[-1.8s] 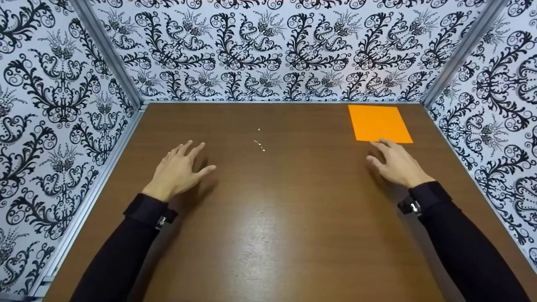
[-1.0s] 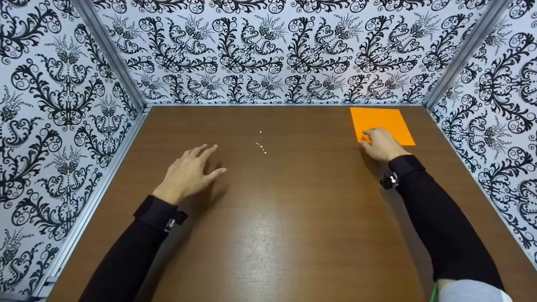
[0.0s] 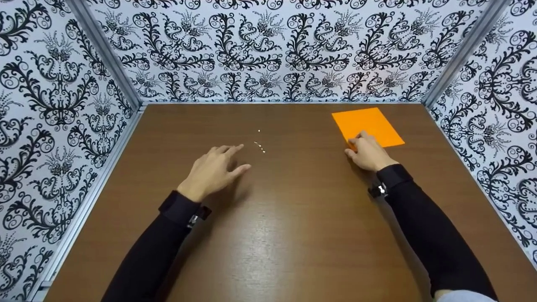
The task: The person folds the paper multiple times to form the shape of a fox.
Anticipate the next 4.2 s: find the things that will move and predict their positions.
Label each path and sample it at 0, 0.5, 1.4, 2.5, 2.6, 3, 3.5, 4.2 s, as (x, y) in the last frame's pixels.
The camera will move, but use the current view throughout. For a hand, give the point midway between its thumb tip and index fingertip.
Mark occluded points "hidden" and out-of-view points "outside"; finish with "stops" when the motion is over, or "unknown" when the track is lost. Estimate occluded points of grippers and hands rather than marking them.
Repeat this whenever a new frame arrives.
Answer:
orange square paper: (368, 128) (359, 133) (328, 141) (297, 159) (296, 161) (292, 163) stops
left hand: (248, 157) (265, 156) (287, 157) (284, 167) (284, 170) (284, 174) stops
right hand: (349, 148) (340, 153) (319, 169) (298, 193) stops

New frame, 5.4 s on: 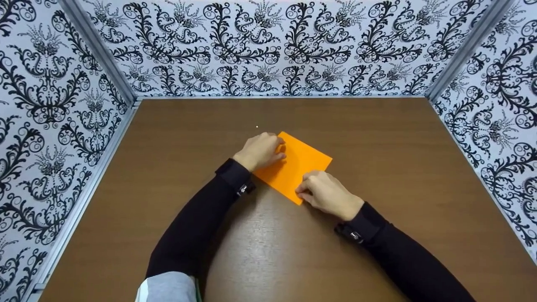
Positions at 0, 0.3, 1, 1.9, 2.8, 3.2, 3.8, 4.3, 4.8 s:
left hand: (286, 153) (287, 150) (290, 146) (290, 145) (288, 131) (288, 133) (291, 144) (295, 164) (292, 178)

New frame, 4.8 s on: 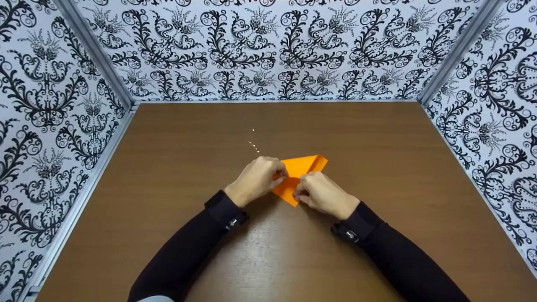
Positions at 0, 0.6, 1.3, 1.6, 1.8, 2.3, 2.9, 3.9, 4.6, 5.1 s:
left hand: (287, 179) (285, 189) (287, 196) (286, 198) (286, 198) stops

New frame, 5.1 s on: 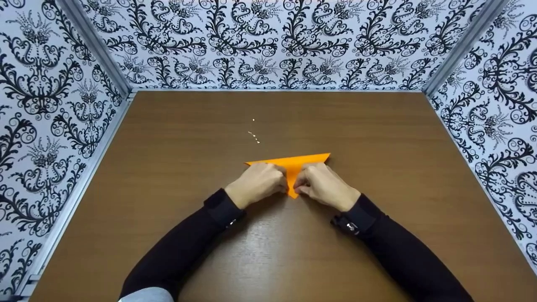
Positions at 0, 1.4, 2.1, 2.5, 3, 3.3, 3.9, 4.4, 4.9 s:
right hand: (297, 192) (301, 180) (290, 171) (289, 168) (288, 159) (287, 157) (295, 155) (306, 154) (321, 153)

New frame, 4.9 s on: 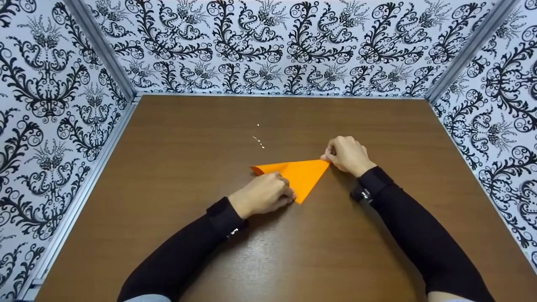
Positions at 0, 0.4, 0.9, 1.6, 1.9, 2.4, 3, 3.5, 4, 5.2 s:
left hand: (295, 202) (295, 203) (296, 202) (295, 201) (295, 201) (294, 201) (287, 174) (288, 172) (288, 171) (267, 175)
right hand: (326, 158) (335, 158) (337, 157) (308, 179) (302, 189) stops

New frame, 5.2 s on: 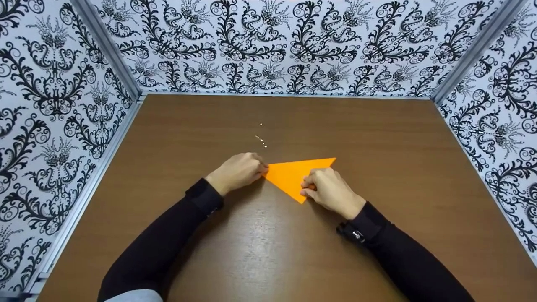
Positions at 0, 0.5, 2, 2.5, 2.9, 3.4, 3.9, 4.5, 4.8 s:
left hand: (268, 174) (253, 175) (284, 179) (288, 184) stops
right hand: (303, 192) (303, 192) (303, 193) (303, 193) (303, 193) (310, 174) (313, 170) (312, 169) (315, 164)

